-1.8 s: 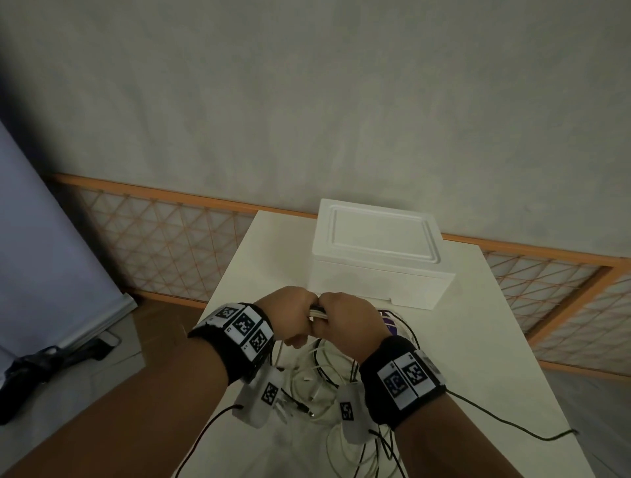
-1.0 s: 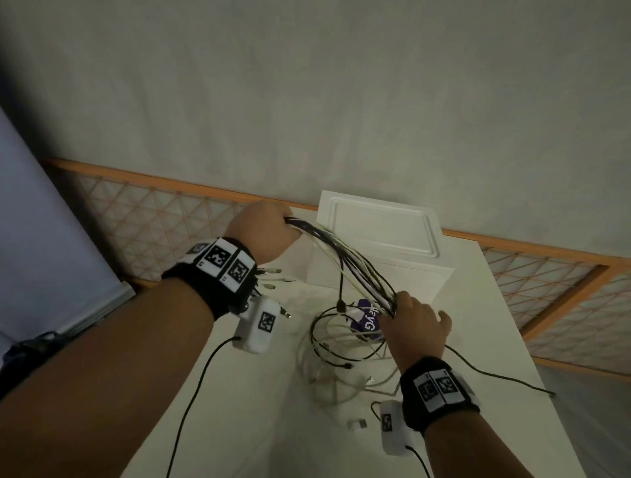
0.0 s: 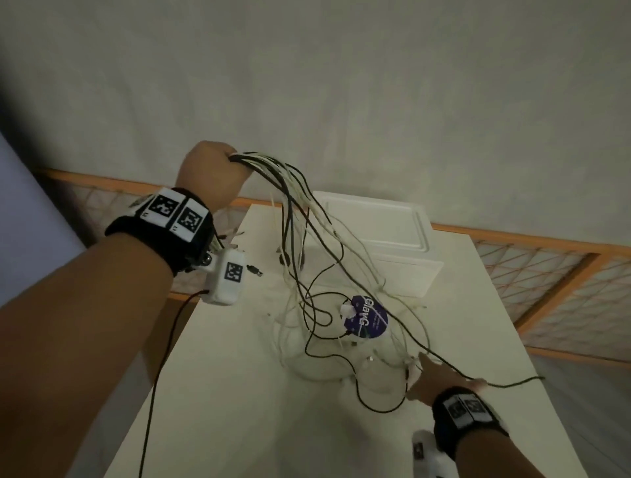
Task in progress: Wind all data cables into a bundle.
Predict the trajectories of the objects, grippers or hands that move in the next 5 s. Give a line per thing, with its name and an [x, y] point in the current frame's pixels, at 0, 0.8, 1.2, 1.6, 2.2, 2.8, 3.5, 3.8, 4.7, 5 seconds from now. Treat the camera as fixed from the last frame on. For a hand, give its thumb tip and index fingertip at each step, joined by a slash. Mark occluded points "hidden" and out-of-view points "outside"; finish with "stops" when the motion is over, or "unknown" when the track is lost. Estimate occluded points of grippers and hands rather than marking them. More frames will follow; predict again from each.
bundle of black and white data cables: [301, 232] [308, 257] [302, 286] [302, 330] [308, 272] [395, 307] [292, 305] [294, 289] [285, 289] [281, 289]
left hand: [247, 160]/[231, 176] [224, 186]/[211, 205] [250, 236]/[244, 248] [286, 282]/[284, 283] [279, 305]/[264, 313] [299, 298]/[290, 303] [246, 280]/[285, 299] [242, 283]/[281, 290] [249, 265]/[268, 260] [269, 268]/[275, 258]
right hand: [405, 391]/[419, 358] [422, 363]/[408, 344] [374, 332]/[371, 322] [286, 277]/[281, 231] [329, 268]/[314, 249] [305, 302]/[306, 283] [281, 314]/[308, 308] [282, 297]/[309, 297] [278, 299]/[300, 301] [293, 286]/[294, 281]

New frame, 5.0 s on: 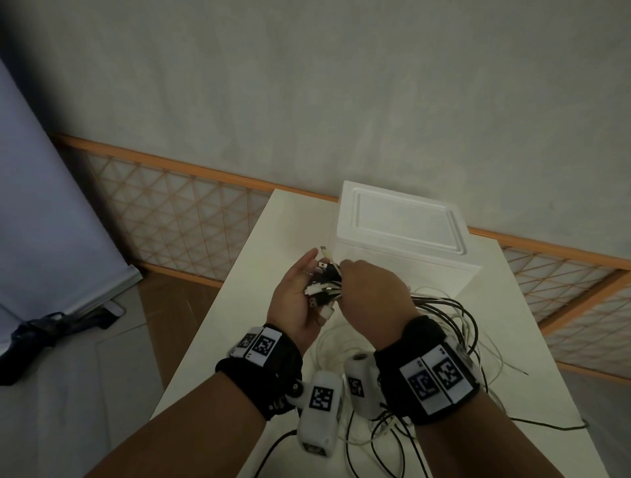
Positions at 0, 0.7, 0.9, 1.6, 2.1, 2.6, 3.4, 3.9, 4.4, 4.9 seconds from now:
bundle of black and white data cables: [327, 284] [319, 282] [319, 280] [321, 281] [441, 321] [334, 302] [340, 296] [368, 285] [418, 320] [366, 281]
left hand: [316, 260]/[320, 249] [301, 246]/[325, 242] [310, 249]/[319, 246] [306, 250]/[317, 259] [349, 351]/[338, 264] [312, 299]/[324, 272] [359, 330]/[352, 320] [367, 312]/[361, 310] [332, 294]/[328, 297] [356, 292]/[347, 299]
right hand: [342, 282]/[342, 277] [331, 281]/[324, 259] [329, 281]/[323, 271] [332, 280]/[335, 288] [333, 299]/[333, 300] [346, 322]/[351, 315] [343, 291]/[341, 278] [375, 299]/[379, 266] [348, 294]/[342, 284] [380, 288]/[378, 287]

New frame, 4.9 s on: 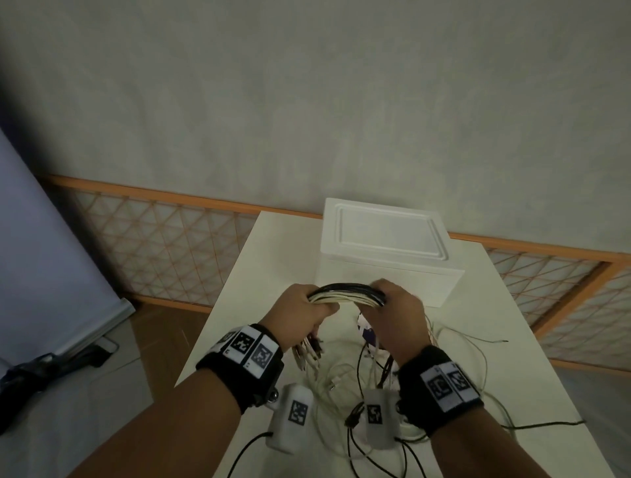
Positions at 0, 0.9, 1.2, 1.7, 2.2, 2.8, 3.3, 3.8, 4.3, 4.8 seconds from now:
bundle of black and white data cables: [347, 294] [332, 304] [330, 307] [319, 332] [341, 315] [348, 293] [335, 292] [304, 233] [346, 260] [328, 290]
left hand: [338, 305]/[329, 313] [345, 321]/[388, 291] [338, 323]/[384, 287] [314, 307]/[319, 281] [369, 351]/[373, 348] [328, 290]/[305, 318] [341, 301]/[321, 324] [279, 233]/[263, 259] [362, 268]/[338, 301] [322, 293]/[309, 325]

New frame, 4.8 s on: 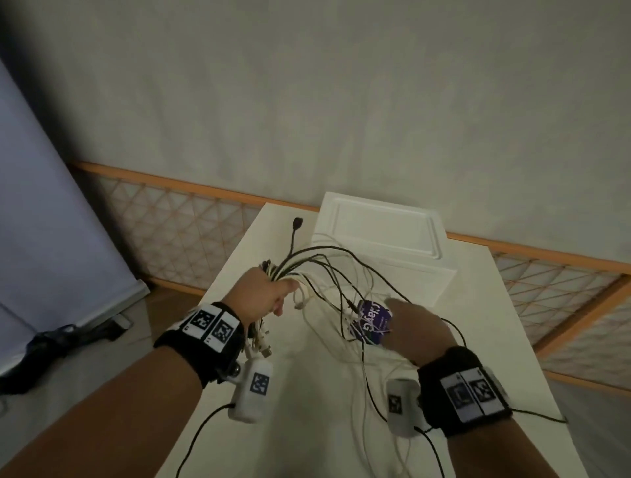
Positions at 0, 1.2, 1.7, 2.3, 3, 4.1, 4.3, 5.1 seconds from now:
bundle of black and white data cables: [301, 276] [323, 288] [311, 306] [325, 291] [312, 286] [321, 300] [325, 316] [327, 314]
left hand: [296, 279]/[279, 308] [352, 302]/[341, 315] [339, 293]/[355, 279] [348, 302]/[361, 278] [334, 296]/[317, 312] [340, 334]/[329, 318] [324, 331]/[317, 323] [342, 343]/[336, 338]
right hand: [381, 339]/[383, 309] [302, 265]/[306, 275] [313, 321]/[306, 308] [319, 306]/[310, 297] [319, 341]/[320, 349] [346, 302]/[331, 305] [327, 321]/[311, 296] [336, 303]/[327, 297]

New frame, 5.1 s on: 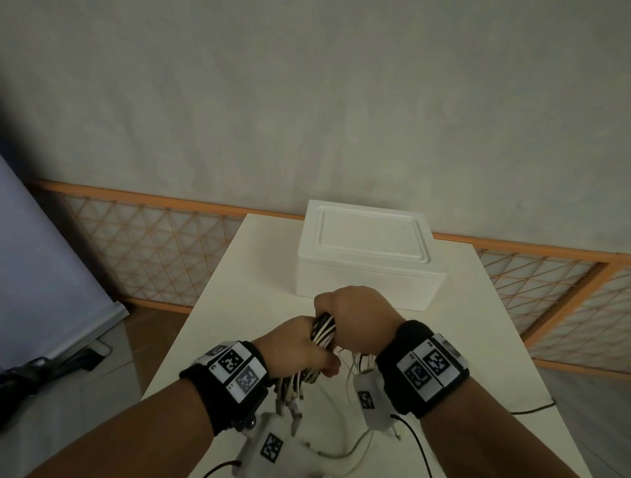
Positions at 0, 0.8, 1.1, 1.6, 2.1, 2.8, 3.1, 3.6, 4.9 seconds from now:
bundle of black and white data cables: [321, 335] [307, 317] [306, 307] [289, 305] [300, 302] [303, 303] [318, 288] [311, 288] [336, 327]
left hand: [339, 365]/[333, 361] [302, 322]/[292, 332] [296, 318]/[290, 323] [278, 301]/[270, 309] [298, 311]/[288, 323] [300, 307]/[289, 317] [330, 296]/[320, 307] [312, 281]/[304, 291] [342, 358]/[326, 368]
right hand: [330, 322]/[320, 316] [319, 356]/[331, 328] [331, 296]/[324, 294] [341, 384]/[341, 347] [312, 317]/[324, 302] [345, 342]/[359, 309] [342, 326]/[342, 310] [374, 381]/[400, 321] [362, 303]/[368, 300]

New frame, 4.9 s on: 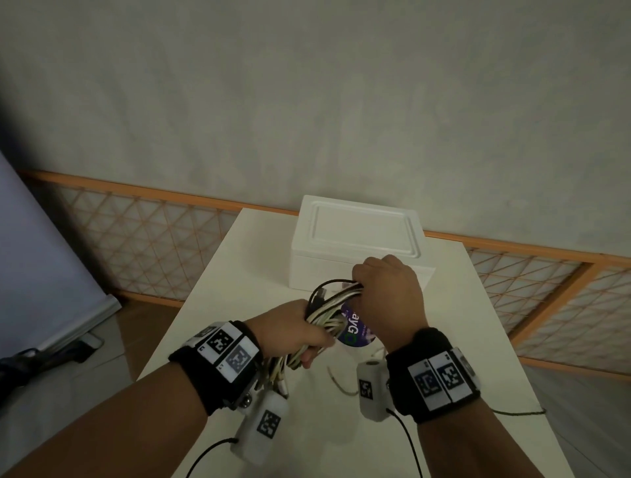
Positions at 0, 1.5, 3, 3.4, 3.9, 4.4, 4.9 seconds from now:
bundle of black and white data cables: [325, 313] [313, 305] [317, 319] [315, 305] [315, 302] [304, 292] [300, 288]
left hand: [331, 342]/[315, 351] [314, 325]/[308, 327] [331, 329]/[323, 336] [337, 304]/[334, 306] [336, 294]/[333, 295] [319, 269]/[299, 283] [322, 269]/[323, 267]
right hand: [351, 291]/[357, 288] [340, 307]/[326, 291] [346, 276]/[322, 301] [349, 258]/[314, 286] [340, 250]/[305, 275] [331, 273]/[307, 293] [324, 264]/[325, 267]

